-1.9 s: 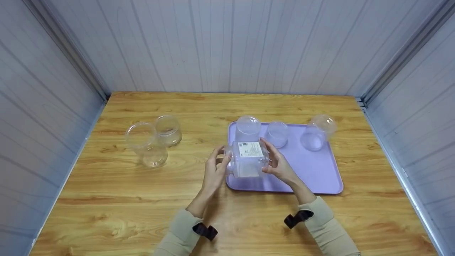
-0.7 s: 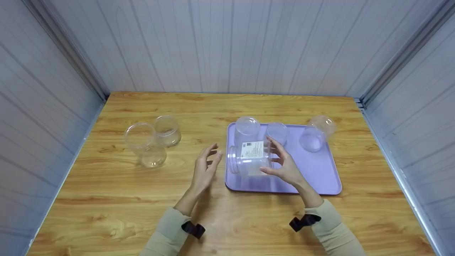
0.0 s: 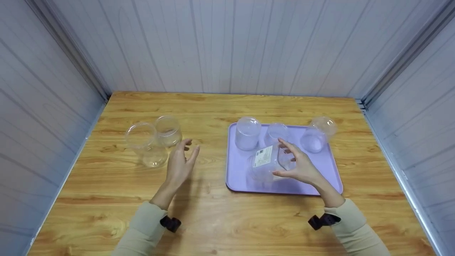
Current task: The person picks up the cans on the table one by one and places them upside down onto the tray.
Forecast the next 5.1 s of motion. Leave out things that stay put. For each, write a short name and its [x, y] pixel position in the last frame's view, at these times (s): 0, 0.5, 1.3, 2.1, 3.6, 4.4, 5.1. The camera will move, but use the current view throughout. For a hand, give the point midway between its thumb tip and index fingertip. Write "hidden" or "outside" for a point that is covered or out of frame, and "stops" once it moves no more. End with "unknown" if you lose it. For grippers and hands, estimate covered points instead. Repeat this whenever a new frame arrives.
square clear plastic jar with white label: [270, 164] [284, 164] [306, 166] [319, 167] [324, 168] stops
tall round clear plastic jar: [147, 145] [147, 145] [147, 145] [147, 145] [147, 145] [149, 144] [164, 145]
left hand: [193, 142] [178, 135] [158, 125] [149, 122] [147, 126] [144, 122] [158, 127]
right hand: [273, 154] [285, 155] [305, 158] [318, 161] [322, 161] [320, 153] [314, 140]

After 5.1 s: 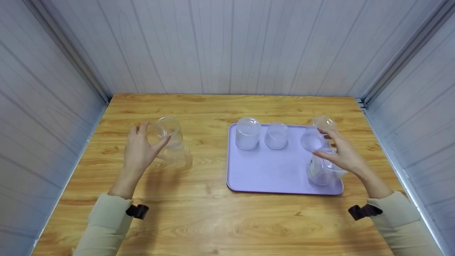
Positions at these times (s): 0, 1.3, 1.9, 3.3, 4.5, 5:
tall round clear plastic jar: [165, 146] [206, 148] [225, 151] [247, 160] [254, 161] [262, 161]
left hand: [158, 128] [190, 134] [203, 139] [220, 148] [217, 147] [205, 141]
right hand: [313, 139] [288, 140] [276, 146] [266, 154] [270, 155] [274, 153]

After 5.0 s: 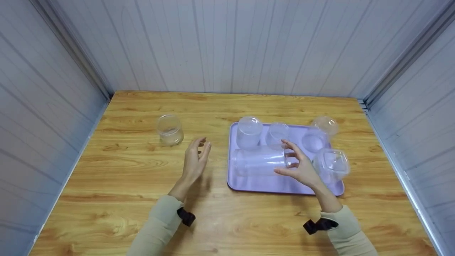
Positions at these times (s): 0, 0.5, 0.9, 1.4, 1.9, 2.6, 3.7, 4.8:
tall round clear plastic jar: [264, 161] [272, 163] [276, 166] [283, 167] [288, 167] [291, 165] stops
left hand: [206, 140] [193, 133] [182, 128] [177, 123] [174, 120] [170, 119] [170, 119] [176, 117]
right hand: [276, 153] [277, 153] [278, 156] [280, 158] [283, 158] [285, 155] [284, 155] [281, 142]

